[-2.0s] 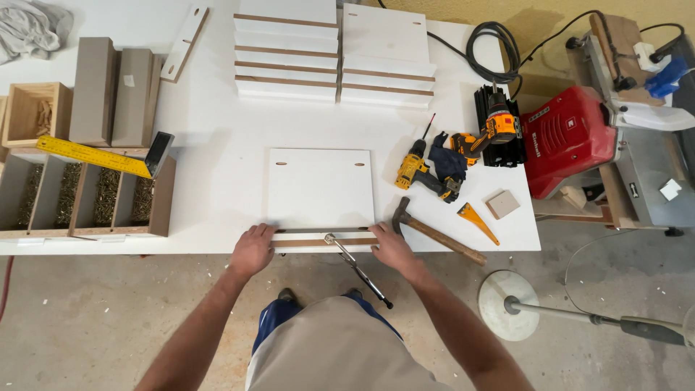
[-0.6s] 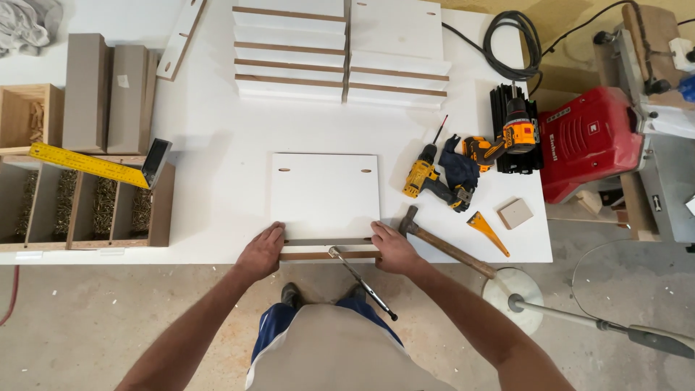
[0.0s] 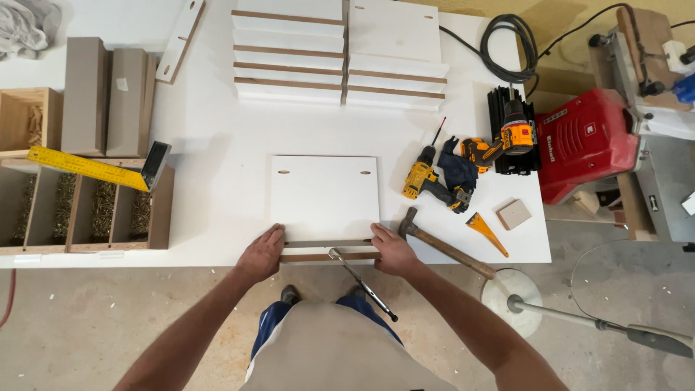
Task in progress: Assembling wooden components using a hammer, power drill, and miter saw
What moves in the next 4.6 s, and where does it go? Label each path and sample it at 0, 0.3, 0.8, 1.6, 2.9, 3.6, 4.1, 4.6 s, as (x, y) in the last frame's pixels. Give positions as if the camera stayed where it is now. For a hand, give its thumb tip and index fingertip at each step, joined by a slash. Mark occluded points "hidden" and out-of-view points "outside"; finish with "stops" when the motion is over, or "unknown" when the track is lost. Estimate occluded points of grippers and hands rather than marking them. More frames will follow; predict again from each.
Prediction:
yellow cordless drill with long red bit: (419, 177) (419, 177) (419, 177) (419, 177) (364, 261) (285, 282) (311, 290) (399, 295)
small brass screw: hidden hidden hidden hidden hidden hidden (147, 215) (251, 228)
left hand: (276, 256)/(283, 237) (278, 263)/(282, 241) (294, 267)/(278, 233) (286, 253)/(278, 258) (100, 204)/(105, 200) (102, 204)/(110, 204) (144, 216)/(145, 208) (250, 232)/(256, 226)
right hand: (379, 258)/(377, 242) (372, 259)/(374, 240) (372, 261)/(380, 235) (378, 246)/(382, 256) (341, 266)/(346, 269) (263, 296)/(278, 274) (282, 296)/(295, 291) (366, 303)/(380, 301)

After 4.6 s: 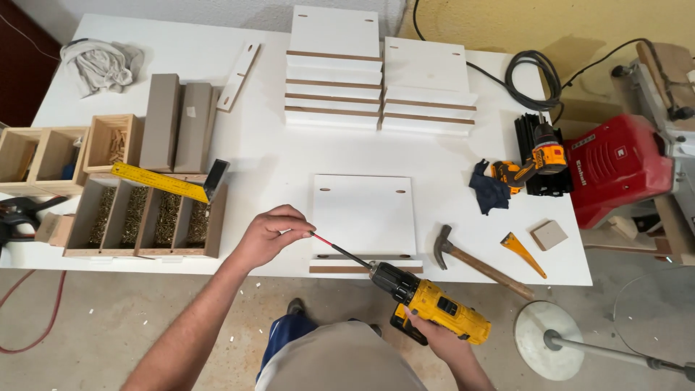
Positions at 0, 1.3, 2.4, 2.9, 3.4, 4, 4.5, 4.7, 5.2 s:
yellow cordless drill with long red bit: (439, 307) (398, 228) (394, 228) (391, 239) (392, 243) (393, 243) (393, 241) (393, 238) (398, 209)
small brass screw: (311, 231) (363, 254) (364, 255) (353, 223) (353, 225) (354, 227) (354, 225) hidden hidden
left hand: (309, 235)/(315, 230) (361, 252)/(366, 256) (354, 261)/(353, 258) (352, 255)/(352, 253) (351, 257)/(352, 254) (351, 255)/(352, 252) (355, 260)/(353, 256) (356, 262)/(354, 258) (356, 268)/(355, 259)
right hand: (406, 315)/(420, 313) (386, 233)/(403, 243) (380, 234)/(397, 244) (388, 245)/(392, 247) (391, 249)/(391, 248) (391, 248)/(392, 246) (387, 244)/(395, 244) (385, 243)/(397, 247) (394, 224)/(407, 231)

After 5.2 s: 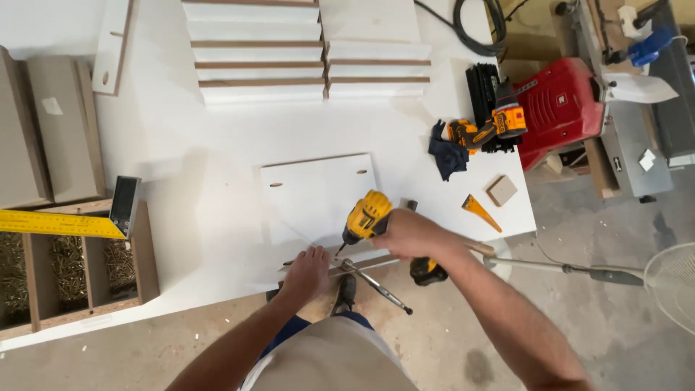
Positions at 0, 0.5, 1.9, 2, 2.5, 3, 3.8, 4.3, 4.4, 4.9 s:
narrow white board strip: (342, 269) (342, 269) (342, 269) (342, 269) (342, 269) (340, 275) (207, 248) (204, 232) (206, 233) (190, 235)
metal locking C-clamp: (377, 287) (377, 287) (359, 281) (356, 279) (355, 277) (369, 282) (433, 204) (434, 212) stops
yellow cordless drill with long red bit: (369, 217) (427, 167) (417, 160) stops
left hand: (325, 272)/(323, 262) (331, 274)/(322, 260) (379, 288)/(375, 284) (370, 277)/(367, 279) (363, 302)/(361, 305) (326, 285)/(340, 276) (243, 269)/(210, 266) (231, 252)/(200, 246) (232, 252)/(199, 245) (282, 242)/(264, 237)
right hand: (373, 245)/(386, 248) (440, 186)/(443, 159) (392, 302)/(375, 298) (390, 298)/(376, 294) (374, 302)/(366, 285) (399, 310)/(384, 295) (465, 227)/(468, 206) (457, 232)/(458, 211) (453, 233)/(458, 210) (426, 222)/(424, 212)

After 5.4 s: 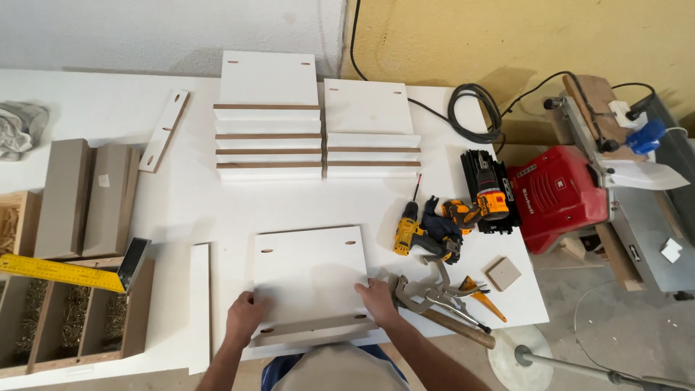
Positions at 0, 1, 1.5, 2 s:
white panel with pocket holes and front lip: (311, 282) (378, 91) (369, 90) (368, 90)
left hand: (267, 299)/(262, 301) (341, 89)/(329, 95) (348, 87)/(333, 94) (346, 90)/(334, 100)
right hand: (356, 287)/(362, 288) (422, 99)/(429, 101) (408, 99)/(413, 103) (405, 105)/(414, 104)

